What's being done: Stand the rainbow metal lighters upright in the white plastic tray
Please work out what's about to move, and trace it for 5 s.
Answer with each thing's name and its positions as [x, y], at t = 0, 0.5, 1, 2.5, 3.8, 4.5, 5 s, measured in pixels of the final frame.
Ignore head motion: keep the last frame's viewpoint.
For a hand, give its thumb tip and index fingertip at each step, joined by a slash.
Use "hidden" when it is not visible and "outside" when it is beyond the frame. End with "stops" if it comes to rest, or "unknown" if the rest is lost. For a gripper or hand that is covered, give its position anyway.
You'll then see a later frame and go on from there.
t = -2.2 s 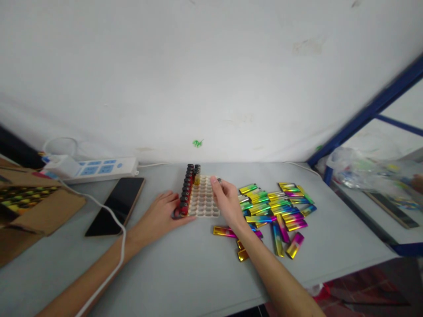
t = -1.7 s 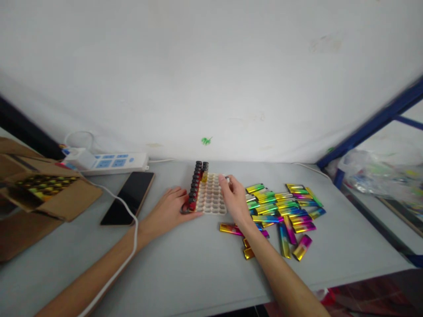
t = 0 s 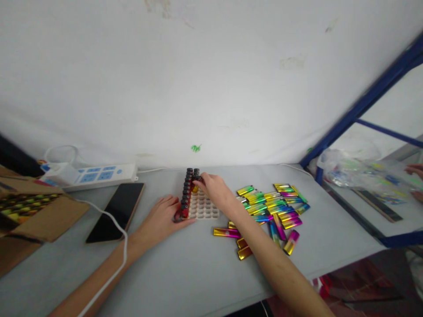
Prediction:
gold and silver metal lighter: hidden hidden [279, 193] [214, 194] [197, 188] stops
right hand: [194, 182]/[199, 183] [216, 187]/[218, 189] [276, 195]/[271, 196] [212, 179]/[210, 202] [199, 188]/[197, 186] [194, 190]/[198, 190] [242, 183]/[238, 182]

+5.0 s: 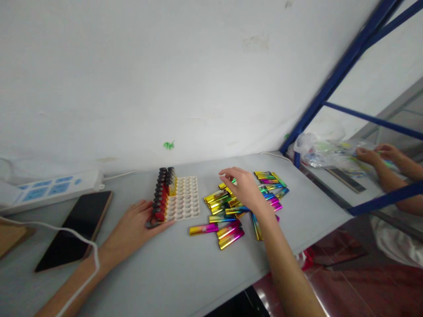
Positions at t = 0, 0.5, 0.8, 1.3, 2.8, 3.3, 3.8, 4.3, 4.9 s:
gold and silver metal lighter: [211, 197] [208, 194] [207, 192] [194, 167] [191, 187] [163, 194] stops
gold and silver metal lighter: hidden hidden [210, 194] [210, 194] hidden hidden hidden [207, 193] [197, 186]
right hand: [220, 178]/[216, 177] [217, 195]/[214, 193] [218, 194]/[216, 193] [200, 171]/[202, 168] [187, 184]/[193, 194] [168, 188]/[181, 196] [170, 197]/[175, 198] [213, 194]/[212, 192] [198, 179]/[195, 179]

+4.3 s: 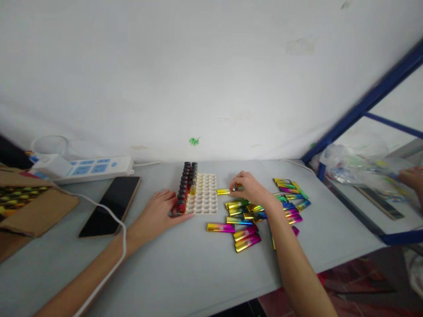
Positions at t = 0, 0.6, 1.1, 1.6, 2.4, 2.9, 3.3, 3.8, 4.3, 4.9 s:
gold and silver metal lighter: [225, 192] [222, 183] [219, 187] [217, 189] [195, 191] [192, 191] [193, 187] stops
gold and silver metal lighter: hidden hidden hidden hidden hidden hidden [249, 191] [246, 190] [234, 179] [219, 189]
right hand: [231, 194]/[231, 192] [224, 176]/[219, 176] [213, 177]/[220, 194] [211, 186]/[219, 197] [198, 189]/[198, 193] [191, 196]/[196, 195] [244, 174]/[247, 175] [242, 186]/[247, 174] [232, 174]/[235, 165] [214, 180]/[214, 191]

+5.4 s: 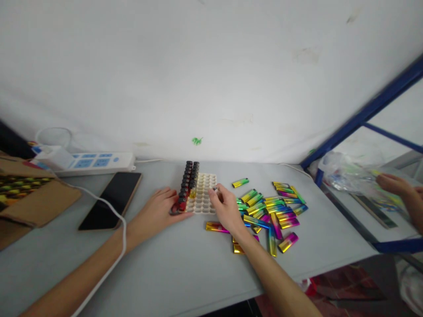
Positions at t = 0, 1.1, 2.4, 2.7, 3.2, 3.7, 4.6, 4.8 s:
gold and silver metal lighter: [217, 194] [193, 193] stops
gold and silver metal lighter: hidden hidden hidden hidden [282, 183] [282, 183] [238, 179] [216, 189]
pink and gold metal lighter: [288, 242] [288, 242] hidden [280, 227] stops
right hand: [208, 190]/[214, 200] [190, 199]/[196, 200] [246, 229]/[249, 207] [279, 195]/[272, 190] [277, 193]/[274, 190] [276, 194]/[273, 192] [242, 170]/[241, 169] [214, 180]/[212, 183]

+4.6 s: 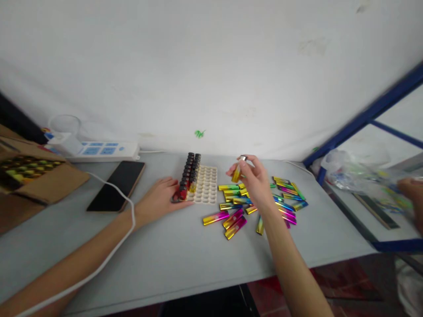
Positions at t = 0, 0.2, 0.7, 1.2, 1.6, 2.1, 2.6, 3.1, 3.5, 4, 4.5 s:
gold and silver metal lighter: [238, 170] [215, 179] [210, 192] [202, 190] [196, 189] [193, 189] [191, 186] stops
left hand: [193, 203]/[175, 201] [194, 203]/[176, 201] [194, 203]/[179, 200] [193, 203]/[178, 200] [194, 204]/[179, 199] [193, 202]/[180, 200] [190, 200]/[176, 201] [193, 200]/[174, 201] [191, 202]/[176, 201] [186, 202]/[176, 194] [184, 201]/[174, 192]
right hand: [242, 162]/[241, 161] [214, 170]/[212, 173] [208, 180]/[211, 198] unknown

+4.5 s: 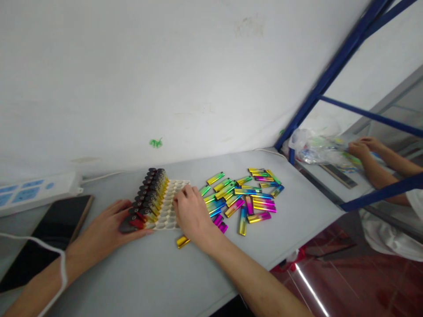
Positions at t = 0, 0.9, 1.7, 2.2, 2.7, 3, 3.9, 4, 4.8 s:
green and gold metal lighter: [215, 179] hidden [215, 171] [204, 180] [212, 178] [210, 178] [174, 175] [171, 177] [171, 178]
right hand: [177, 202]/[175, 202] [192, 184]/[191, 179] [215, 174]/[216, 172] [203, 168]/[201, 173] [204, 173]/[210, 185] [200, 173]/[206, 183] [168, 178]/[171, 175] [168, 182]/[170, 179] [203, 193]/[203, 188]

